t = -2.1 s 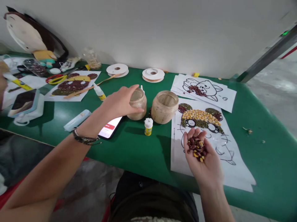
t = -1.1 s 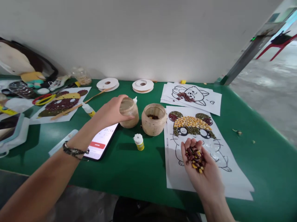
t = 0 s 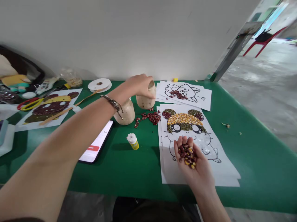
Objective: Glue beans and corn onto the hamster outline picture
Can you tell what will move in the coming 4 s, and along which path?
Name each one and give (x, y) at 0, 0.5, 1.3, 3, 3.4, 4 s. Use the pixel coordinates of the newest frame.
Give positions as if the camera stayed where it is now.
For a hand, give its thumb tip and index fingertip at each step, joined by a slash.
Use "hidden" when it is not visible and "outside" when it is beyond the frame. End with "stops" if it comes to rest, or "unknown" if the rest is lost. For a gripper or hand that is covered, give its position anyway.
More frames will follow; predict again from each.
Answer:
beige plastic jar with measuring marks: (146, 96) (141, 92) (136, 85) (138, 91) stops
left hand: (155, 98)/(152, 84) (150, 92)/(142, 80) (143, 76)/(139, 75) (140, 101)/(141, 101) (133, 124)/(135, 127) (134, 127)/(134, 130)

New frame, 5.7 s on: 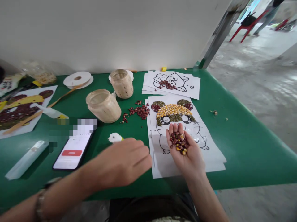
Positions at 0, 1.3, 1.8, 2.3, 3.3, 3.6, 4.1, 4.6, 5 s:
handful of mixed beans and corn: (179, 142) (178, 144) (181, 144) (179, 144) (178, 143) (181, 141) (178, 128) stops
left hand: (145, 158)/(140, 163) (176, 151)/(175, 150) (177, 148)/(178, 152) (163, 142)/(163, 144) (177, 157)/(177, 157) (181, 153)/(181, 157) (161, 113)/(160, 119) (172, 124)/(176, 124) (171, 125)/(173, 126)
right hand: (182, 133)/(181, 124) (181, 135)/(181, 128) (182, 134)/(183, 130) (180, 134)/(184, 132) (180, 133)/(181, 133) (181, 132)/(183, 133) (179, 119)/(174, 112) (170, 119)/(171, 119) (172, 121)/(173, 119)

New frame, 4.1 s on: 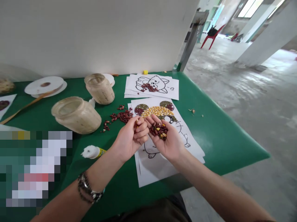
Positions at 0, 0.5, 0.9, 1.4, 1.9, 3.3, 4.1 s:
left hand: (140, 117)/(138, 124) (153, 127)/(157, 127) (153, 128)/(156, 128) (145, 114)/(145, 120) (161, 135)/(162, 134) (147, 115)/(147, 121) (155, 135)/(156, 137)
right hand: (159, 121)/(153, 115) (152, 122)/(152, 122) (155, 123)/(154, 122) (155, 124)/(152, 121) (154, 124)/(146, 121) (156, 124)/(154, 123) (155, 124)/(146, 121)

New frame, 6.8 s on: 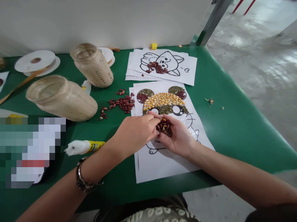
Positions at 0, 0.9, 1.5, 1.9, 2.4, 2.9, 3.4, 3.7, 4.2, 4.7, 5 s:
left hand: (154, 127)/(157, 124) (157, 123)/(155, 126) (166, 113)/(162, 127) (150, 120)/(153, 118) (168, 139)/(165, 126) (170, 134)/(159, 130) (168, 129)/(161, 127) (167, 130)/(162, 128) (162, 122)/(163, 128) (151, 110)/(157, 109) (166, 121)/(163, 123)

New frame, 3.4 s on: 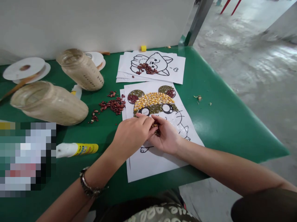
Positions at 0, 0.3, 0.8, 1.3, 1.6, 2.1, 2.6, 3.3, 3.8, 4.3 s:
handful of mixed beans and corn: (156, 128) (157, 128) (155, 128) (152, 127) (153, 127) (155, 129) (155, 128) (151, 127) (155, 128) (155, 128)
left hand: (155, 127)/(150, 125) (154, 127)/(151, 126) (147, 120)/(147, 126) (136, 110)/(140, 108) (152, 119)/(150, 121) (152, 121)/(151, 122) (155, 117)/(152, 119) (134, 110)/(141, 111) (152, 131)/(151, 127) (148, 123)/(152, 128)
right hand: (150, 117)/(140, 111) (149, 118)/(140, 112) (149, 118)/(147, 115) (151, 117)/(144, 114) (151, 116)/(149, 115) (150, 116)/(152, 117) (151, 116)/(151, 114) (152, 114)/(143, 114) (150, 117)/(140, 112) (151, 116)/(148, 116)

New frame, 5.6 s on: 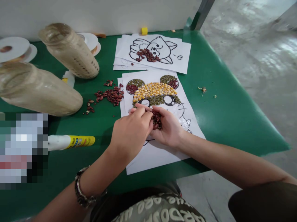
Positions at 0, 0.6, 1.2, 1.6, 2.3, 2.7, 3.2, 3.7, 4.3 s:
small bunch of yellow corn kernels: hidden hidden (132, 115) (124, 113) hidden hidden (126, 115) (127, 115) hidden
left hand: (149, 119)/(148, 120) (147, 119)/(148, 118) (143, 114)/(147, 115) (130, 99)/(127, 108) (145, 116)/(145, 112) (147, 116)/(146, 116) (129, 104)/(124, 111) (126, 107)/(138, 102) (142, 122)/(145, 120)
right hand: (150, 109)/(146, 105) (150, 108)/(156, 111) (151, 108)/(151, 108) (150, 109)/(142, 105) (150, 108)/(155, 111) unknown

